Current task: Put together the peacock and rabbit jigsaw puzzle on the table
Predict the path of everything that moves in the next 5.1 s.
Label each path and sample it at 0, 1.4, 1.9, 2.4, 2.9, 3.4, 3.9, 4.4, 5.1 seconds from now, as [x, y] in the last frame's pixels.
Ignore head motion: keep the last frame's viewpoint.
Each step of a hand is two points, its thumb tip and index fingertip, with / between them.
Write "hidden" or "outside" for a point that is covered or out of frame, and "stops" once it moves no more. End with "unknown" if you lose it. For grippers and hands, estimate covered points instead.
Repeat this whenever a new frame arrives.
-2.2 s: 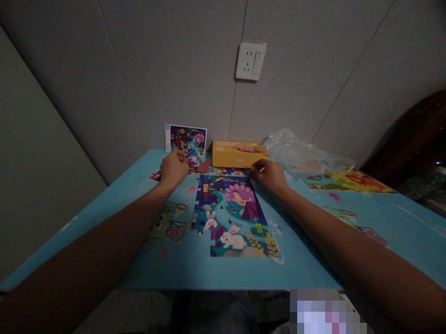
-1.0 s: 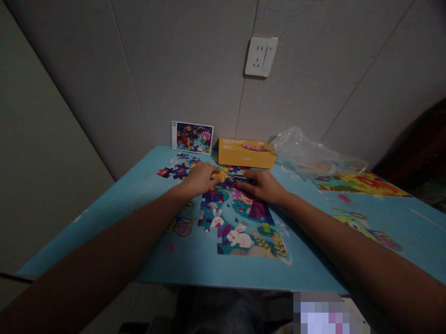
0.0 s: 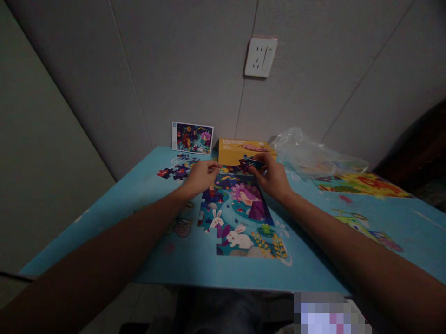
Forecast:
yellow-orange puzzle piece: hidden hidden [148, 143] [179, 153] hidden hidden hidden hidden hidden
teal puzzle piece with pink flower: hidden hidden hidden hidden hidden hidden hidden [254, 172] [232, 167]
right hand: [251, 168]/[252, 160] [256, 172]/[258, 170] [256, 172]/[257, 171] [256, 172]/[257, 171] [257, 172]/[258, 171] [256, 172]/[257, 171] [256, 173]/[256, 170] [261, 171]/[259, 165] [246, 172]/[245, 173]

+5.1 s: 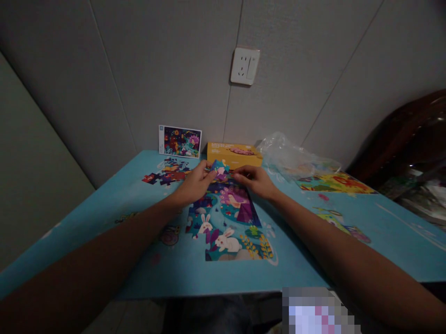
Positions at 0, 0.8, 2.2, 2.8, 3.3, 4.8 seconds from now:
teal puzzle piece with pink flower: [220, 171] [221, 177] [196, 247] [195, 247] [209, 258] [209, 258]
left hand: [220, 174]/[218, 171] [221, 187]/[215, 180] [200, 243]/[180, 236] [199, 243]/[173, 240] [204, 196]/[192, 199] [193, 185]/[197, 186]
right hand: [234, 175]/[233, 177] [229, 177]/[229, 182] [224, 188]/[232, 197] [224, 188]/[233, 198] [236, 174]/[237, 180] [241, 187]/[239, 185]

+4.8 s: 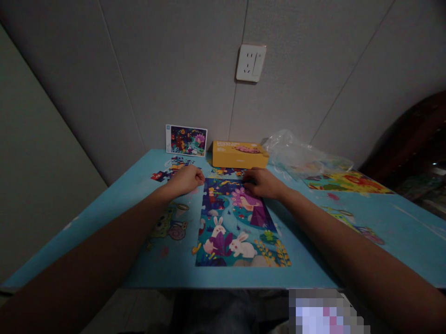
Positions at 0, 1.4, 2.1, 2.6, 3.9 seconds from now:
left hand: [199, 183]/[202, 183] [204, 183]/[206, 183] [176, 156]/[173, 159] [192, 174]/[181, 176] [213, 177]/[214, 170]
right hand: [247, 185]/[244, 184] [241, 187]/[237, 186] [241, 187]/[237, 185] [243, 181]/[242, 182] [249, 174]/[251, 173]

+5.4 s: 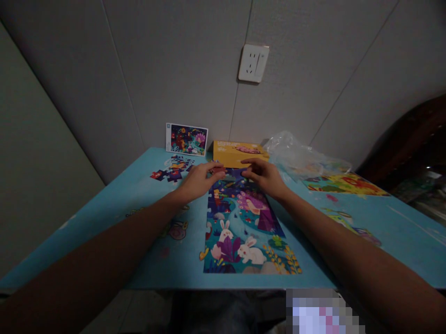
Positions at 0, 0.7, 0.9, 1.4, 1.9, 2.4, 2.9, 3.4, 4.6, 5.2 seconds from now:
navy and purple puzzle piece: [233, 173] [217, 170] [218, 174] hidden hidden hidden hidden hidden hidden hidden
puzzle piece with red patch: hidden [260, 174] [258, 173] [227, 175] [220, 172] [219, 172] hidden hidden hidden hidden
dark multicolored puzzle piece: hidden hidden hidden hidden [257, 174] [255, 165] [236, 171] [258, 173] hidden hidden
left hand: [223, 174]/[225, 169] [219, 176]/[222, 156] [218, 177]/[228, 165] [223, 185]/[234, 170] [218, 177]/[223, 157] [217, 177]/[221, 160] [221, 182]/[224, 159] [206, 173]/[206, 165] [217, 179]/[214, 172] [184, 165]/[176, 163]
right hand: [243, 174]/[240, 165] [254, 178]/[257, 176] [254, 178]/[258, 171] [233, 181]/[237, 174] [260, 172]/[263, 170] [253, 171]/[258, 164] [237, 173]/[237, 171] [258, 172]/[266, 168] [229, 184]/[226, 177] [230, 183]/[228, 177]

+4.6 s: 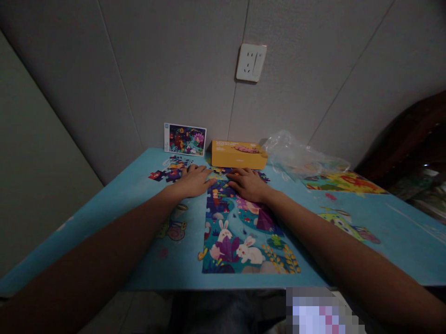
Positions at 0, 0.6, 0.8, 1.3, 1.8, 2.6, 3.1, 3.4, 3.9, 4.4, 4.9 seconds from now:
orange-brown puzzle piece: hidden hidden [178, 161] [215, 170] [220, 174] [240, 170] [239, 171] [238, 171] [239, 171] hidden hidden
left hand: [216, 179]/[213, 172] [183, 165]/[175, 163] [183, 166]/[177, 161] [213, 170]/[219, 164] [216, 171]/[221, 166] [232, 208]/[234, 186] [231, 206]/[234, 186] [195, 180]/[196, 169] [190, 187]/[188, 176] [207, 174]/[218, 173] [207, 178]/[220, 175]
right hand: [228, 184]/[225, 177] [229, 183]/[227, 177] [229, 184]/[227, 177] [224, 190]/[215, 172] [224, 187]/[216, 181] [239, 174]/[237, 171] [239, 173]/[237, 172] [239, 173]/[236, 172] [236, 174]/[237, 173] [222, 188]/[215, 164] [222, 191]/[216, 180]

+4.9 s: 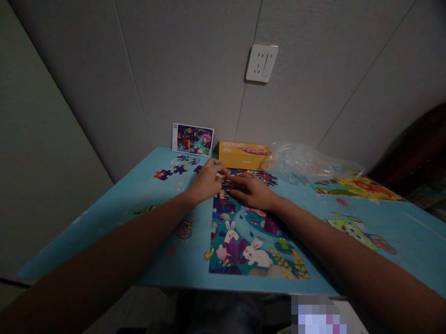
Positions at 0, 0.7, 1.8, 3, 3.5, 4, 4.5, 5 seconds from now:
clear plastic bag: [309, 163] [318, 163] [324, 157] stops
purple puzzle piece: [179, 170] hidden hidden [209, 166] [233, 178] [211, 179] [208, 185] [209, 189]
left hand: [215, 179]/[228, 176] [187, 167]/[179, 163] [187, 167]/[180, 165] [206, 166]/[207, 158] [228, 176]/[229, 175] [211, 168]/[216, 164] [211, 174]/[211, 176] [211, 178]/[209, 181]
right hand: [230, 192]/[224, 181] [271, 166]/[278, 151] [294, 168]/[306, 150] [240, 185]/[235, 176] [236, 183]/[237, 198] [235, 193]/[234, 184] [236, 197]/[234, 186] [236, 198]/[233, 187]

